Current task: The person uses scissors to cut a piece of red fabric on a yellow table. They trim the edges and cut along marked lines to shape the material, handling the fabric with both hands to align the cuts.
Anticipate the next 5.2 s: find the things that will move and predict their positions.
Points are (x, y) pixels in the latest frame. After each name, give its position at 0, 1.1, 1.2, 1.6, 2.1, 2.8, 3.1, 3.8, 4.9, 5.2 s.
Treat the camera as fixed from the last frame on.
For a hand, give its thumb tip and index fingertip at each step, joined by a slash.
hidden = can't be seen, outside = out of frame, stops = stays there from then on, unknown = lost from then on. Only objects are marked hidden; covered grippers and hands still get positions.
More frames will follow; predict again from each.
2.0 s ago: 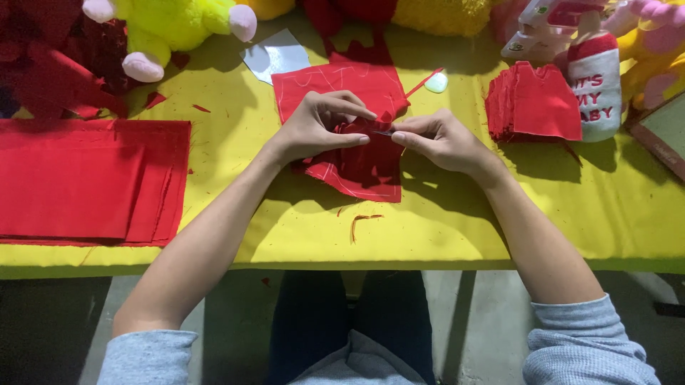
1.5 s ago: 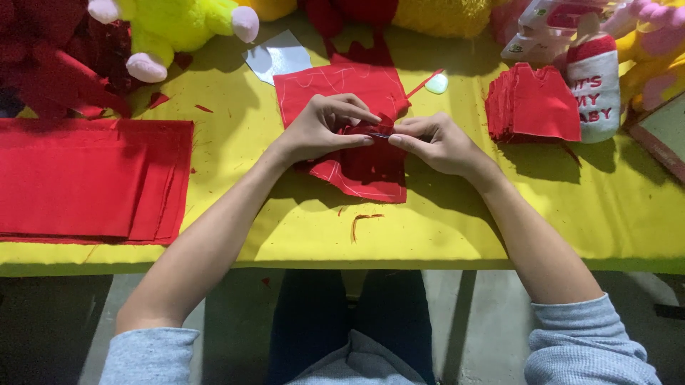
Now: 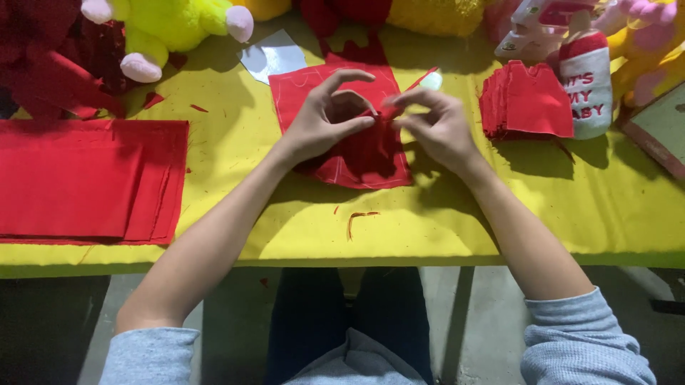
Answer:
red fabric with chalk lines: (345, 126) (358, 79) (357, 82) (365, 95) (389, 97) (383, 100) (386, 95) (391, 92) (371, 89) (372, 90)
small black thread snips: hidden (428, 96) (422, 103) (463, 88) (463, 90) (426, 113) (447, 103) (438, 113) (421, 119) (416, 104)
left hand: (373, 123)/(374, 81) (376, 98)/(347, 81) (369, 94)/(352, 78) (360, 107)/(361, 84) (364, 91)/(351, 95) (341, 102)/(361, 102) (360, 94)/(360, 89) (353, 100)/(350, 53) (378, 102)/(370, 75) (379, 105)/(370, 67)
right hand: (392, 119)/(390, 105) (417, 82)/(394, 86) (406, 90)/(392, 103) (448, 77)/(442, 92) (418, 84)/(438, 95) (386, 120)/(408, 111) (414, 93)/(429, 97) (425, 110)/(432, 118) (404, 121)/(404, 120) (391, 111)/(387, 101)

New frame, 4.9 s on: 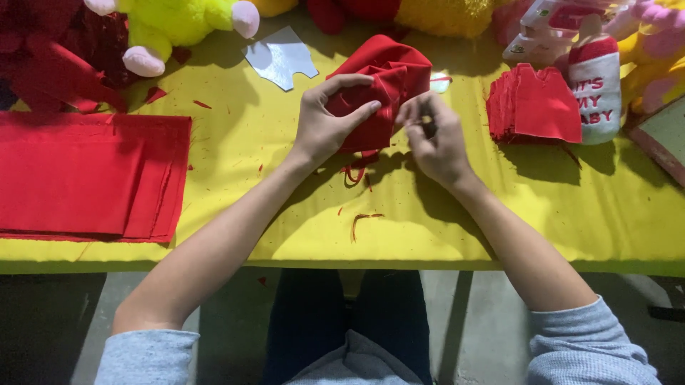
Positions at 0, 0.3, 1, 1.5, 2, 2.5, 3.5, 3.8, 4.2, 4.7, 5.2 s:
small black thread snips: (427, 122) (422, 107) (410, 102) (410, 106) (411, 112) (416, 110) (423, 105) (407, 106) (392, 112) (388, 114) (387, 114)
left hand: (384, 104)/(377, 76) (385, 106)/(377, 68) (379, 101)/(369, 66) (379, 105)/(374, 74) (376, 106)/(377, 79) (372, 106)/(375, 83) (365, 90)/(372, 70) (371, 97)/(364, 67) (360, 91)/(351, 69) (356, 86)/(342, 68) (366, 96)/(347, 69)
right hand: (410, 124)/(410, 122) (397, 113)/(393, 102) (384, 104)/(396, 125) (384, 109)/(395, 130) (384, 114)/(391, 132) (390, 111)/(388, 123) (393, 105)/(390, 105) (399, 105)/(384, 107) (400, 104)/(394, 136) (393, 110)/(394, 145) (392, 109)/(391, 142)

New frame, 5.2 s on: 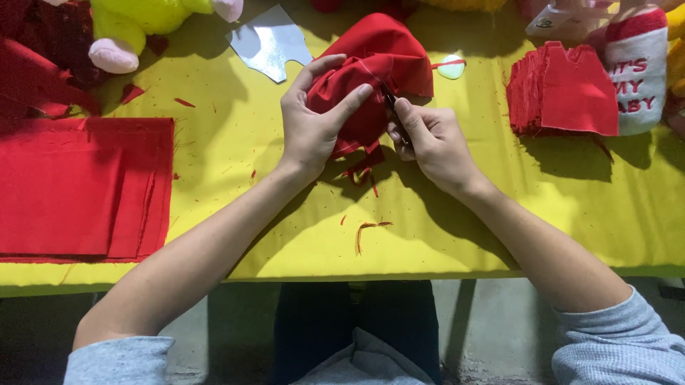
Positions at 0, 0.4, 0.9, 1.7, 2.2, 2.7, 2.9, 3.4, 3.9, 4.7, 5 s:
left hand: (368, 90)/(345, 58) (361, 84)/(341, 58) (369, 92)/(345, 68) (367, 89)/(342, 66) (376, 97)/(357, 58) (379, 101)/(361, 59) (377, 100)/(357, 57) (377, 99)/(355, 52) (380, 102)/(352, 45) (387, 107)/(345, 37) (389, 108)/(344, 36)
right hand: (400, 104)/(398, 141) (393, 107)/(406, 145) (393, 105)/(407, 143) (391, 105)/(393, 138) (398, 102)/(408, 142) (396, 105)/(412, 143) (397, 104)/(413, 144) (395, 107)/(396, 141) (396, 105)/(400, 143) (397, 105)/(402, 142) (397, 103)/(406, 143)

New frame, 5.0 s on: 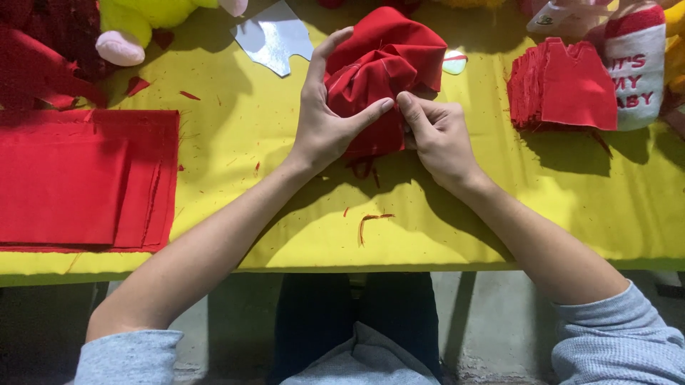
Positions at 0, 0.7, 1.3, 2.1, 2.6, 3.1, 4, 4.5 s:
left hand: (392, 100)/(349, 29) (395, 106)/(353, 32) (374, 79)/(366, 46) (386, 94)/(361, 32) (390, 96)/(371, 46) (392, 95)/(373, 47) (352, 65)/(348, 40) (365, 80)/(363, 51)
right hand: (401, 97)/(409, 136) (404, 95)/(402, 133) (404, 95)/(411, 133) (407, 93)/(418, 136) (404, 94)/(425, 137) (406, 94)/(400, 131) (403, 106)/(378, 110) (402, 99)/(421, 138)

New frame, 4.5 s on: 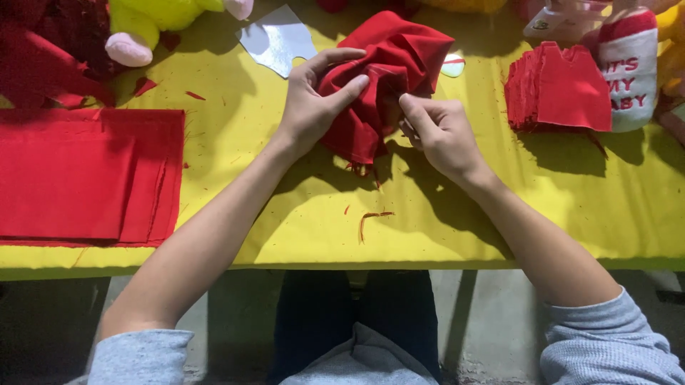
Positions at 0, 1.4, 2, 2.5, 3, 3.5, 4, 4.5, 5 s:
small black thread snips: (401, 105) (395, 103) (395, 103) (394, 104) (394, 103) (405, 97) (398, 127) (401, 125) (400, 118)
left hand: (367, 80)/(366, 53) (379, 105)/(380, 71) (380, 105)/(381, 70) (382, 107)/(382, 73) (382, 107)/(382, 72) (360, 74)/(358, 64) (360, 81)/(370, 80) (369, 107)/(376, 82) (367, 112)/(376, 82)
right hand: (403, 99)/(421, 137) (397, 104)/(404, 140) (398, 106)/(405, 141) (397, 106)/(391, 135) (398, 105)/(392, 133) (409, 97)/(390, 120) (396, 119)/(371, 132) (398, 116)/(408, 148) (401, 112)/(385, 135)

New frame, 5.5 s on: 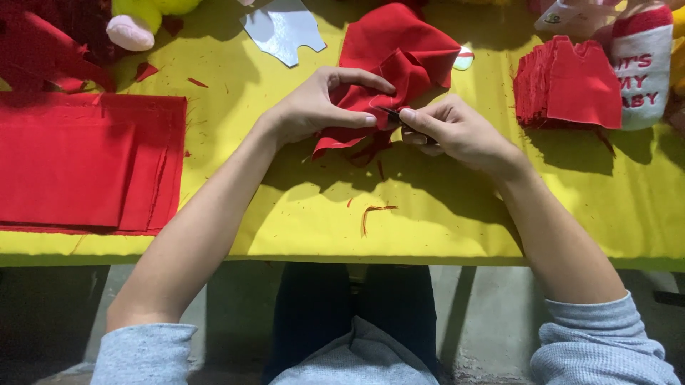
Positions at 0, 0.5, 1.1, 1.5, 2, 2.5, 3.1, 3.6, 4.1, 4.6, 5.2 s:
red fabric with chalk lines: (390, 75) (389, 77) (390, 77) (390, 76) (392, 74) (396, 76) (397, 75) (397, 75) (401, 72) stops
small black thread snips: (399, 115) (396, 118) (395, 119) (394, 117) (394, 111) (395, 106) (396, 103) (395, 104) (398, 96) (399, 93) (405, 88)
left hand: (379, 122)/(391, 93) (378, 127)/(393, 96) (379, 128)/(396, 97) (380, 126)/(394, 92) (382, 118)/(397, 82) (382, 111)/(397, 68) (384, 109)/(396, 62) (384, 110)/(397, 62) (392, 104)/(399, 50) (396, 104)/(396, 48) (394, 97)/(392, 34)
right hand: (402, 115)/(418, 147) (400, 120)/(417, 149) (398, 120)/(413, 150) (397, 117)/(416, 148) (397, 111)/(393, 139) (399, 106)/(396, 134) (399, 104)/(408, 137) (399, 104)/(408, 137) (403, 98)/(397, 129) (406, 97)/(396, 124) (410, 91)/(391, 111)

